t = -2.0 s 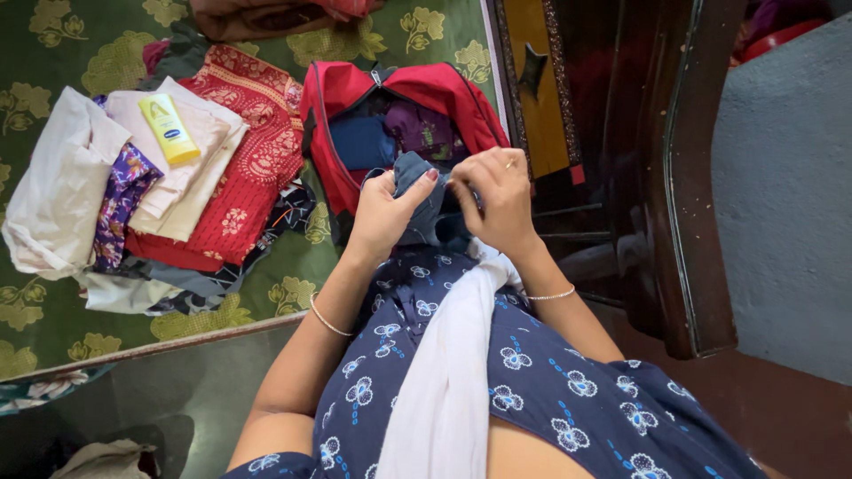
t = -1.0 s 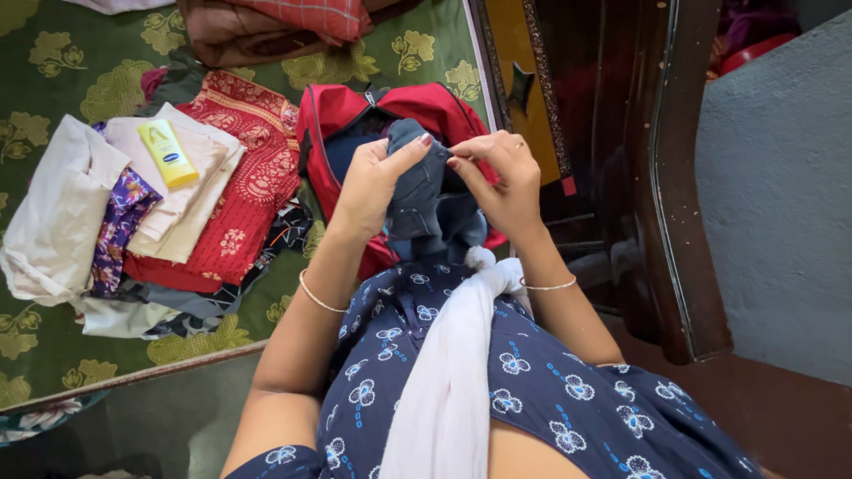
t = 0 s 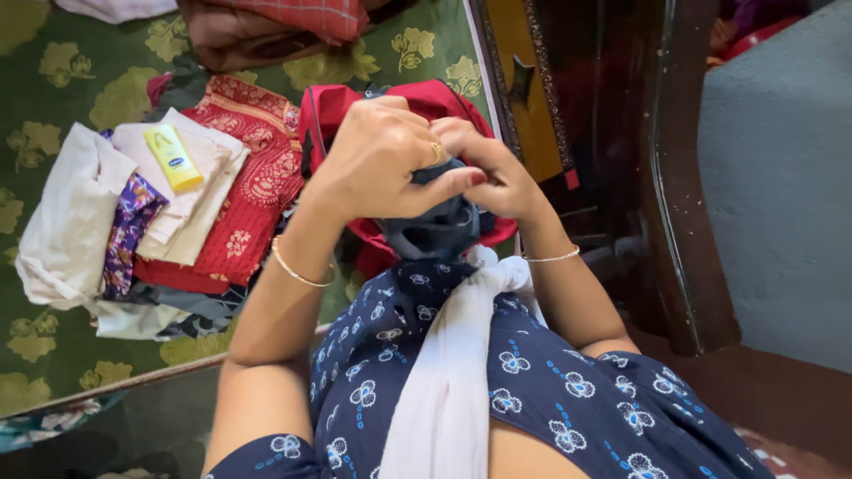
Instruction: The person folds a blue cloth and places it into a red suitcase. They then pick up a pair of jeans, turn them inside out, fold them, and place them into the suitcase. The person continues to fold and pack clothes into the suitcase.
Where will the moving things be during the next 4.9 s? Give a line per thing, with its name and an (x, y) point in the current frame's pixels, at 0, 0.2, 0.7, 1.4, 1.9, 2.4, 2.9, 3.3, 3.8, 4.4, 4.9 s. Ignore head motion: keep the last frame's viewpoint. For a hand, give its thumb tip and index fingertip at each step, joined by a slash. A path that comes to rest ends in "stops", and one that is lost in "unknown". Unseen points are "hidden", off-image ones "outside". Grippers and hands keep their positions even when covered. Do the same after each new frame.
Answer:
blue denim jeans: (433, 224) (413, 176) (397, 149) (439, 137) (404, 150) (428, 139) (417, 144) (391, 168) (372, 209) (383, 184) (422, 168)
left hand: (467, 177)/(419, 171) (411, 156)/(359, 156) (275, 102)/(249, 85) (396, 142)/(397, 79) (417, 109)/(414, 100) (423, 124)/(416, 117) (405, 154)/(410, 139) (360, 160)/(370, 146) (331, 227)/(340, 212) (344, 150)/(383, 138) (429, 164)/(397, 176)
right hand: (461, 187)/(434, 151) (472, 182)/(449, 155) (501, 156)/(518, 119) (505, 81)/(504, 77) (438, 170)/(417, 155) (402, 209)/(391, 192) (419, 209)/(400, 198) (435, 157)/(436, 126) (408, 200)/(386, 179) (422, 196)/(410, 185) (411, 207)/(396, 186)

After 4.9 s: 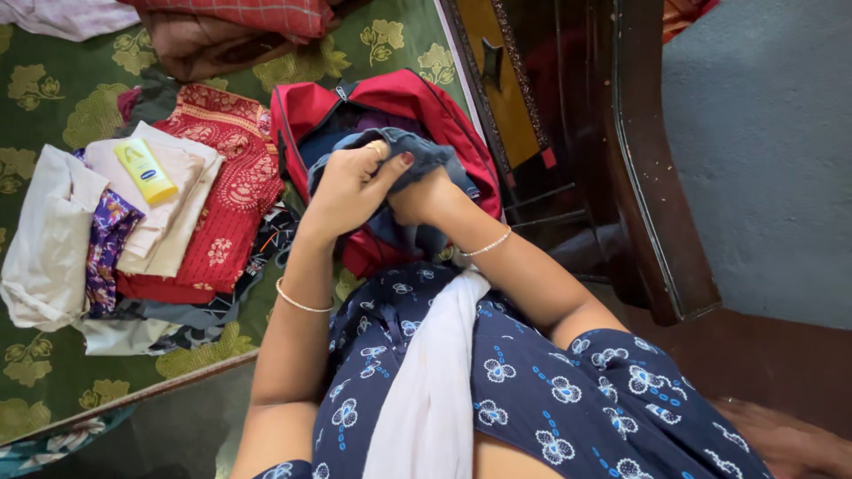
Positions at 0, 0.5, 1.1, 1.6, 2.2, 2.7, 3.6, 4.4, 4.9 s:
blue denim jeans: (406, 166) (359, 190) (373, 170) (387, 181) (385, 182) (396, 179) (424, 156) (415, 152) (383, 158)
left hand: (411, 163)/(379, 176) (335, 134)/(348, 145) (325, 131)/(335, 144) (357, 165)/(350, 140) (355, 159)/(354, 143) (371, 182)/(357, 167) (333, 224)/(270, 138) (329, 188)/(314, 178) (249, 137)/(262, 118)
right hand: (399, 205)/(383, 185) (406, 206)/(388, 184) (432, 135)/(429, 137) (452, 125)/(459, 155) (418, 149)/(420, 148) (449, 134)/(437, 133) (468, 108)/(475, 84) (480, 92)/(514, 47) (491, 142)/(502, 112)

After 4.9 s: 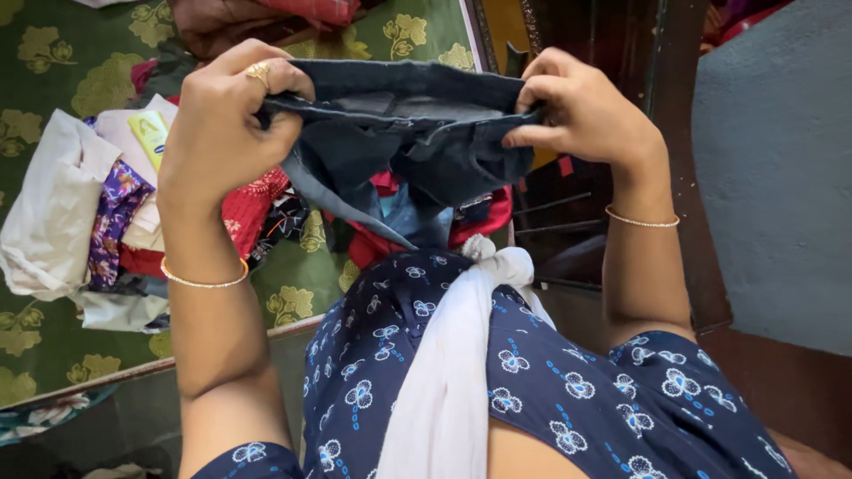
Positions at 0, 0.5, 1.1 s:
blue denim jeans: (406, 146) (442, 128) (440, 113)
left hand: (278, 113)/(294, 95) (345, 107)/(323, 84) (315, 59)/(291, 51)
right hand: (511, 141)/(525, 111) (535, 76)/(574, 67) (550, 57)/(594, 56)

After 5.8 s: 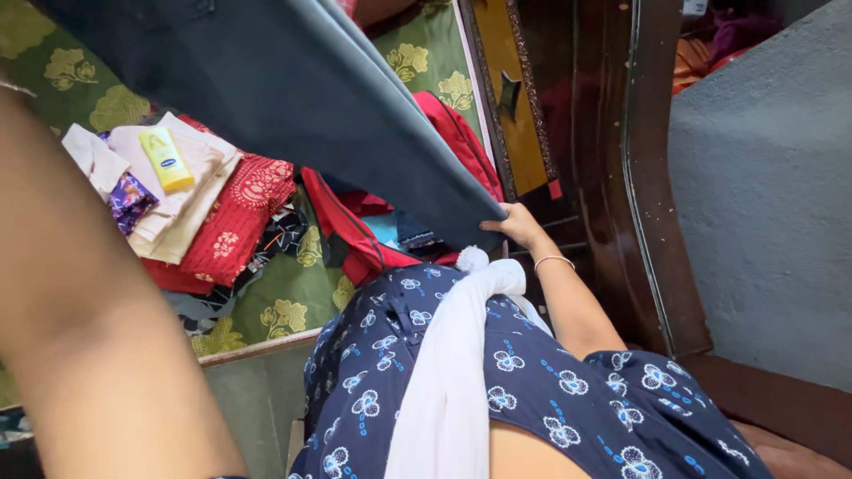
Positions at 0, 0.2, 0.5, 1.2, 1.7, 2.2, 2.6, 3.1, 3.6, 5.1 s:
blue denim jeans: (293, 100) (291, 112) (354, 156) (384, 170) (385, 166) (374, 174) (382, 180) (372, 170) (379, 162) (409, 169)
right hand: (484, 228)/(483, 219) (508, 227)/(500, 217) (542, 187)/(538, 160) (525, 140)/(543, 107) (523, 148)/(506, 145) (503, 161)/(494, 170) (477, 200)/(476, 197) (390, 247)/(383, 219) (491, 158)/(503, 122) (570, 153)/(569, 142)

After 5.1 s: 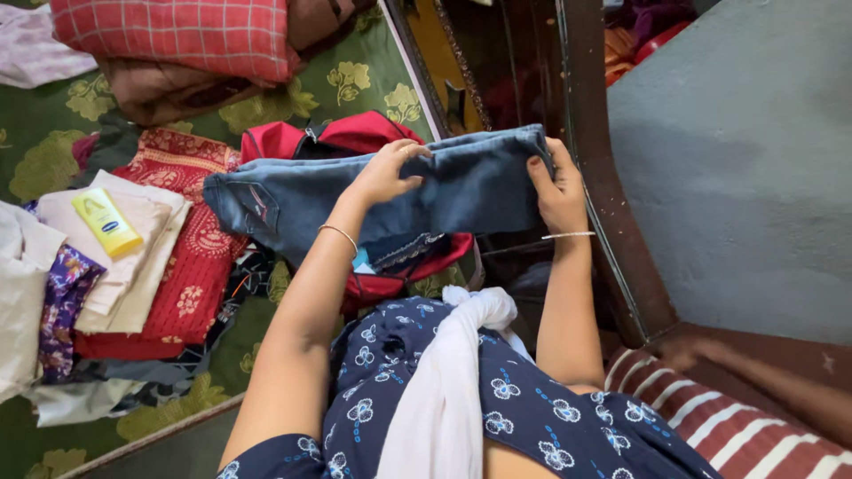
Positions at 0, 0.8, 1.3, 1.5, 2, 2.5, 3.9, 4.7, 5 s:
blue denim jeans: (373, 193) (400, 193) (352, 200) (327, 205) (320, 207) (324, 202) (314, 199) (330, 204) (323, 208)
left hand: (419, 184)/(427, 157) (448, 159)/(445, 142) (432, 179)/(459, 192) (369, 191)/(409, 194) (378, 213)/(383, 205) (376, 199)/(379, 186) (403, 154)/(391, 149) (363, 205)/(352, 198) (346, 213)/(339, 209)
right hand: (530, 158)/(526, 146) (584, 157)/(583, 156) (430, 194)/(437, 178) (393, 204)/(402, 189) (421, 212)/(424, 185) (436, 228)/(425, 208) (438, 214)/(434, 213) (411, 215)/(415, 201) (401, 231)/(406, 222)

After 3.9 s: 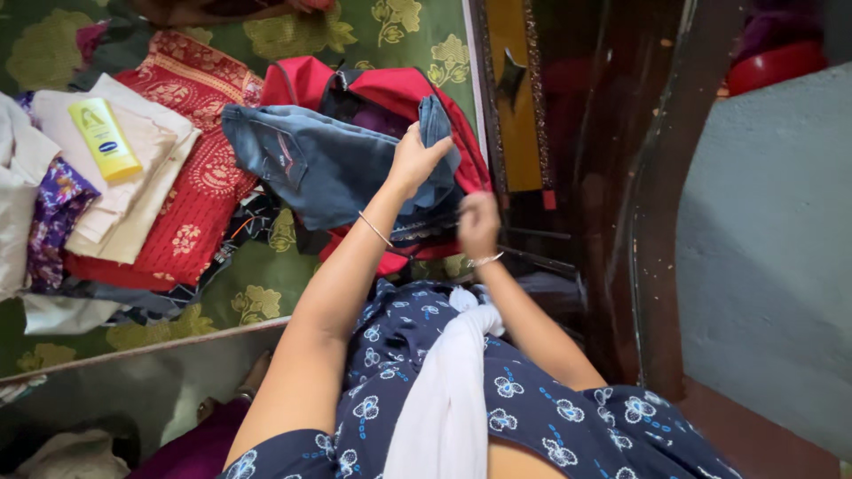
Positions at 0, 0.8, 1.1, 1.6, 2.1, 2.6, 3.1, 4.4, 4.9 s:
blue denim jeans: (343, 166) (356, 168) (348, 169) (336, 170) (338, 169) (356, 165) (400, 171) (343, 171) (351, 131)
left hand: (452, 142)/(439, 130) (390, 176)/(379, 165) (370, 179)/(363, 173) (364, 177)/(352, 172) (362, 180)/(351, 162) (404, 226)/(387, 179) (447, 203)/(443, 174) (301, 173)/(314, 170) (368, 173)/(349, 165)
right hand: (468, 210)/(465, 209) (439, 203)/(446, 188) (424, 216)/(431, 206) (432, 250)/(426, 247) (425, 186)/(455, 171) (459, 178)/(459, 165) (473, 148)/(479, 125) (381, 243)/(376, 230) (382, 208)/(398, 160)

